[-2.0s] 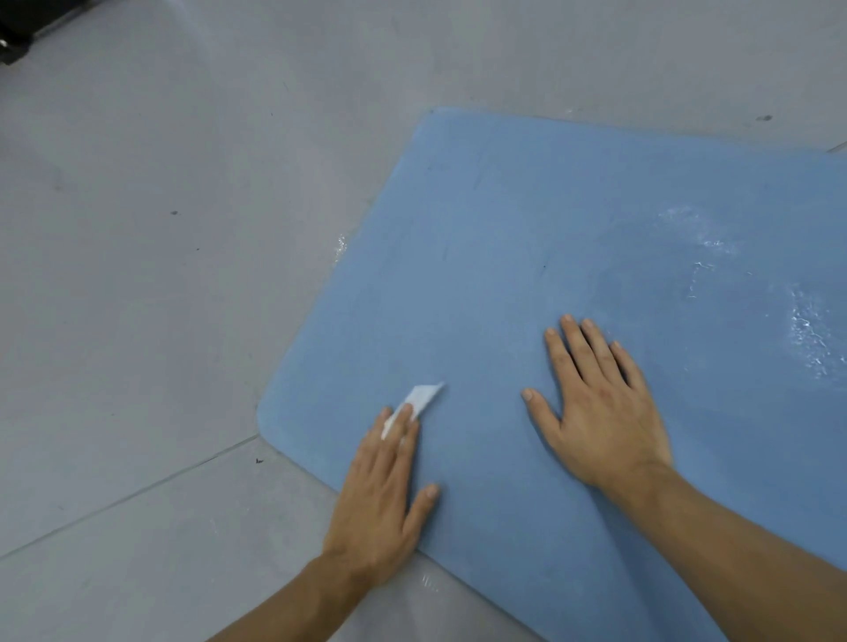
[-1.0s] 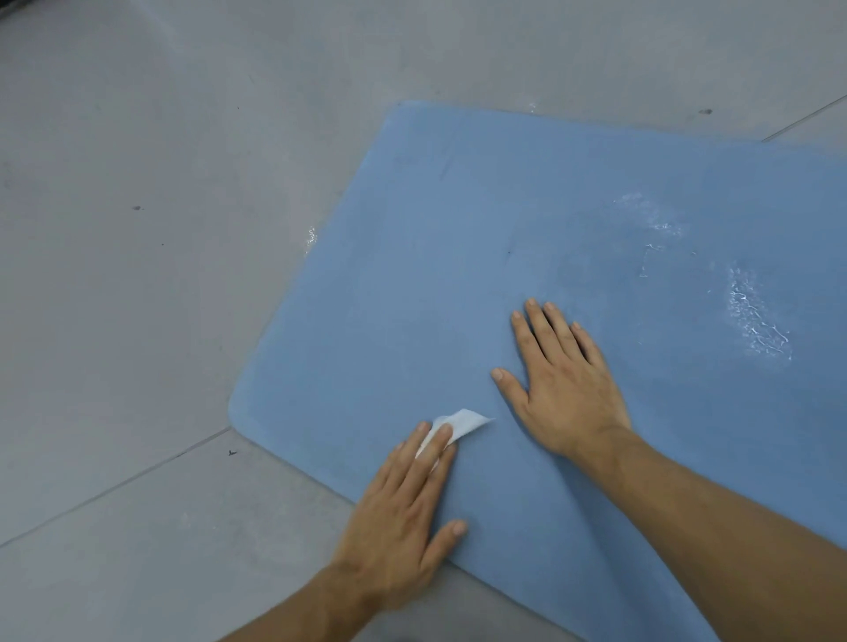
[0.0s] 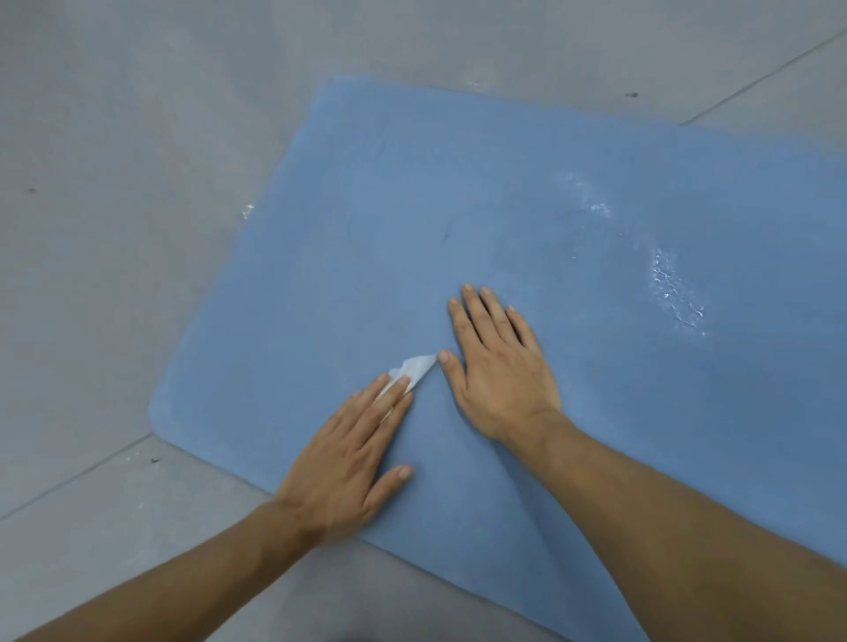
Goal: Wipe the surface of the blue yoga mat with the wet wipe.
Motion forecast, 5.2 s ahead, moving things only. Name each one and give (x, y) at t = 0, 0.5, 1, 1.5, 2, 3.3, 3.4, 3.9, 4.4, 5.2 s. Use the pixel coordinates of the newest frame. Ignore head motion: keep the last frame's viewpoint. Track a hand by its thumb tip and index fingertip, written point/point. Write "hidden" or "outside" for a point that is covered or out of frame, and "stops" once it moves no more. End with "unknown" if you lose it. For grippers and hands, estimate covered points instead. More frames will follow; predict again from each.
white wet wipe: (412, 371) (335, 281) (411, 368) (375, 303) (422, 389) (358, 306) (378, 304) (482, 339) (409, 244) (510, 284)
left hand: (412, 461)/(406, 391) (346, 336)/(324, 291) (405, 449)/(400, 382) (386, 378)/(364, 325) (405, 464)/(399, 397) (367, 372)/(346, 320) (391, 378)/(367, 324) (493, 429)/(477, 357) (400, 286)/(385, 244) (478, 360)/(494, 299)
right hand: (448, 347)/(461, 296) (451, 347)/(462, 299) (452, 344)/(461, 298) (452, 346)/(461, 297) (455, 347)/(461, 299) (492, 369)/(501, 317) (501, 374)/(513, 321) (532, 404)/(541, 349) (530, 403)/(540, 347) (645, 328)/(658, 279)

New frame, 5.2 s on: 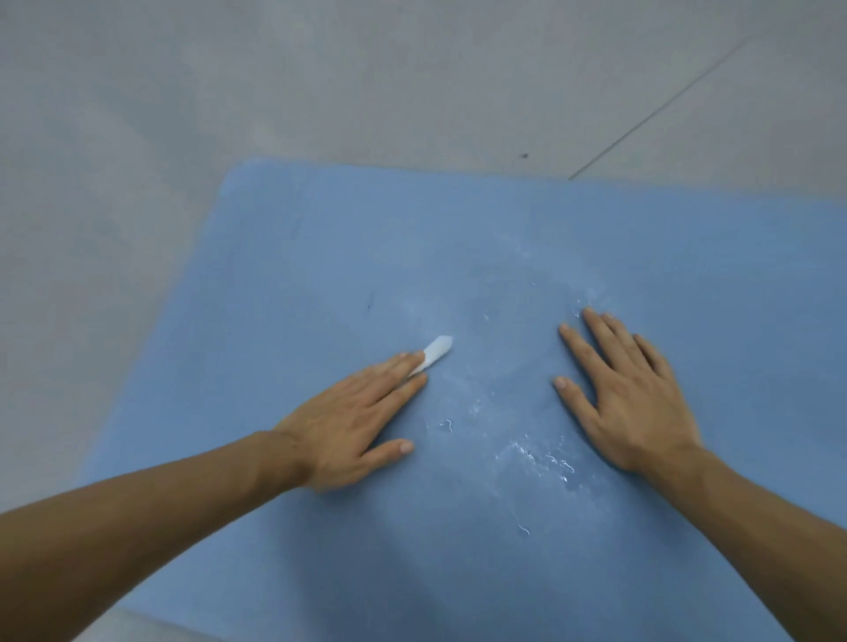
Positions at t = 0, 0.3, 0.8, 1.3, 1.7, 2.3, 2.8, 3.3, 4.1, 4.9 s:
white wet wipe: (433, 352) (455, 343) (378, 264) (446, 303) (378, 254) (527, 289) (362, 231) (466, 212) (352, 176) (376, 183)
left hand: (411, 436)/(421, 368) (415, 390)/(441, 338) (396, 319)/(375, 271) (450, 352)/(456, 316) (388, 300)/(375, 264) (509, 343)/(516, 292) (371, 275)/(361, 242) (468, 261)/(463, 211) (380, 215)/(358, 191) (385, 218)/(377, 194)

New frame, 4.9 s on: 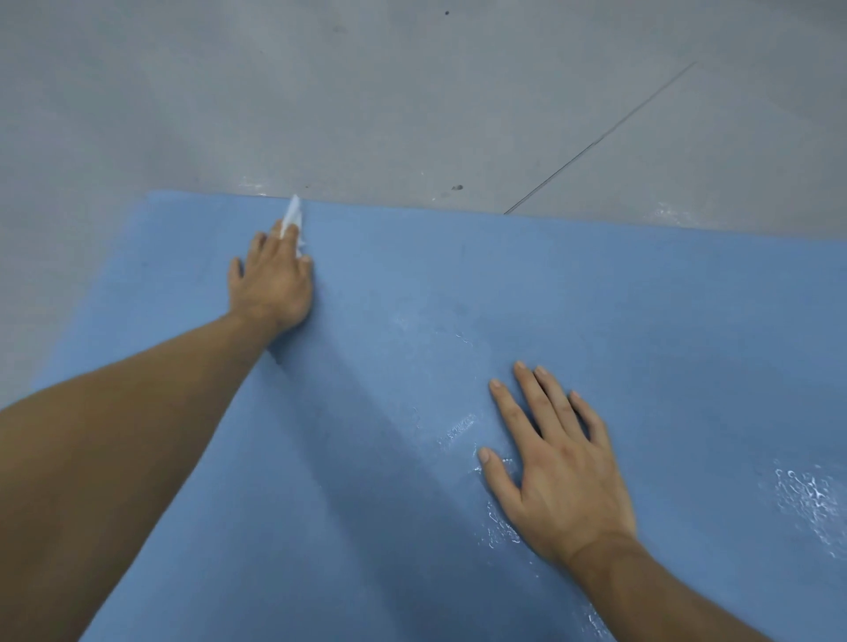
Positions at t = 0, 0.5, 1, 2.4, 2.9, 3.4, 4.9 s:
white wet wipe: (292, 218) (450, 213) (248, 210) (384, 265) (358, 311) (354, 367) (437, 503)
left hand: (303, 257)/(296, 229) (457, 259)/(450, 223) (259, 249)/(254, 229) (387, 321)/(378, 273) (346, 361)/(347, 309) (358, 439)/(348, 369) (426, 603)/(423, 504)
right hand: (492, 449)/(505, 385) (491, 449)/(504, 385) (493, 449)/(506, 385) (492, 452)/(504, 386) (500, 456)/(508, 379) (541, 524)/(564, 441) (594, 527)/(613, 448)

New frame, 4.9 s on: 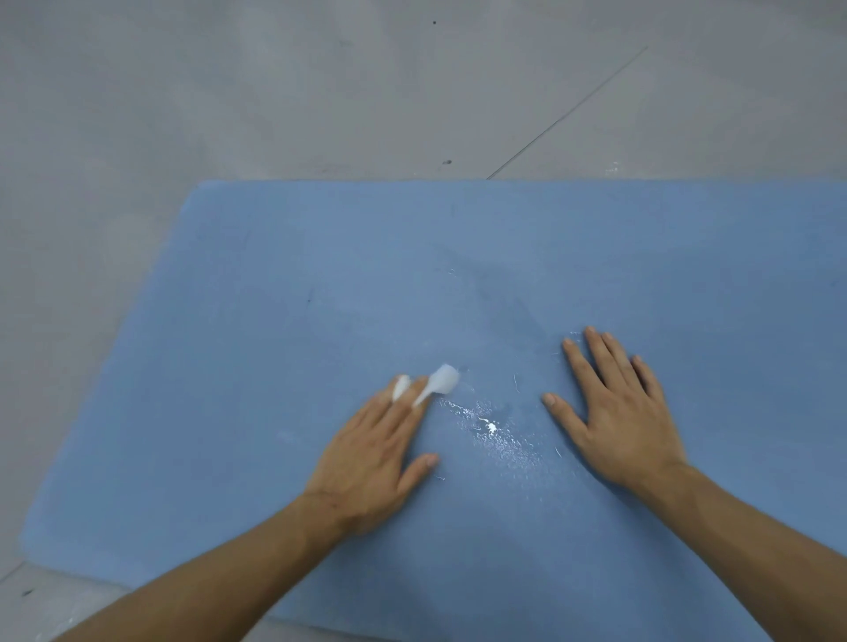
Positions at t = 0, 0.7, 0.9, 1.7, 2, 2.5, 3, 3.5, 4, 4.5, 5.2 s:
white wet wipe: (437, 384) (458, 404) (521, 403) (561, 328) (511, 332) (437, 410) (524, 269) (429, 319) (461, 235) (417, 239) (370, 249)
left hand: (431, 452)/(426, 386) (456, 479)/(450, 408) (515, 470)/(513, 407) (418, 357)/(410, 305) (353, 348)/(340, 311) (352, 352)/(340, 313) stops
right hand: (555, 392)/(573, 342) (555, 392)/(573, 342) (558, 392)/(572, 342) (561, 314)/(569, 323) (506, 397)/(503, 342) (457, 483)/(457, 417) (513, 321)/(537, 279) (446, 376)/(443, 326) (460, 297)/(464, 247) (428, 284)/(425, 249) (384, 291)/(379, 254)

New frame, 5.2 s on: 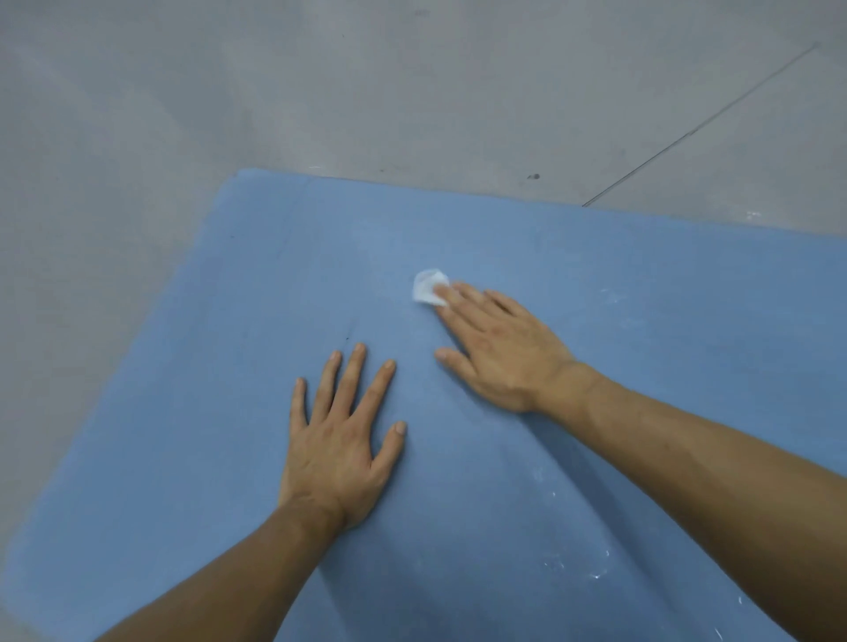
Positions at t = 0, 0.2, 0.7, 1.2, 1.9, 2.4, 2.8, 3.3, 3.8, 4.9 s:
white wet wipe: (430, 287) (535, 219) (478, 295) (619, 277) (461, 471) (674, 405) (453, 577) (704, 466) (528, 616) (461, 520)
left hand: (395, 422)/(384, 363) (396, 422)/(386, 362) (397, 422)/(385, 364) (396, 422)/(385, 361) (395, 423)/(384, 361) (399, 434)/(383, 369) (400, 452)/(382, 385) (403, 467)/(384, 396) (404, 474)/(385, 399) (398, 485)/(386, 408)
right hand: (442, 346)/(439, 293) (533, 267)/(548, 224) (486, 363)/(486, 305) (610, 334)/(627, 288) (487, 554)/(480, 481) (656, 478)/(666, 417) outside/(479, 594) (694, 549)/(692, 483) outside/(558, 615) (489, 618)/(489, 527)

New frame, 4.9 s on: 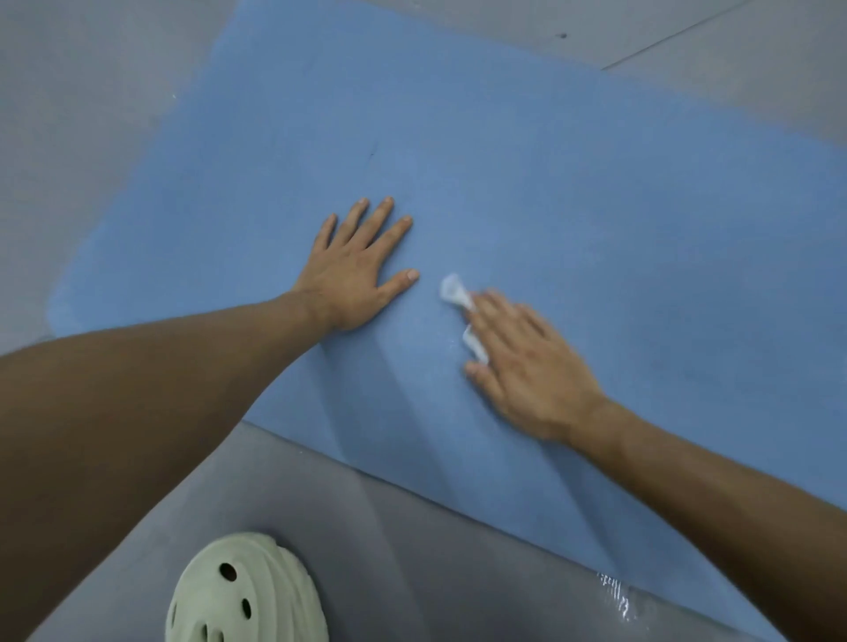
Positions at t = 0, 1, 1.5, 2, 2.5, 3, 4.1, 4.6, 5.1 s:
white wet wipe: (459, 297) (437, 234) (317, 305) (410, 156) (326, 443) (552, 259) (631, 309) (511, 444) (661, 294)
left hand: (411, 267)/(403, 215) (291, 269)/(281, 221) (274, 262)/(278, 222) (272, 261)/(278, 222) (274, 262)/(278, 221) (293, 264)/(287, 225) (451, 280)/(457, 236) (447, 286)/(452, 245) (452, 283)/(461, 242)
right hand: (472, 358)/(478, 310) (442, 284)/(452, 233) (353, 375)/(340, 320) (406, 211)/(418, 163) (390, 502)/(362, 450) (559, 300)/(566, 261) (626, 354)/(631, 301) (570, 470)/(534, 448) (690, 351)/(681, 311)

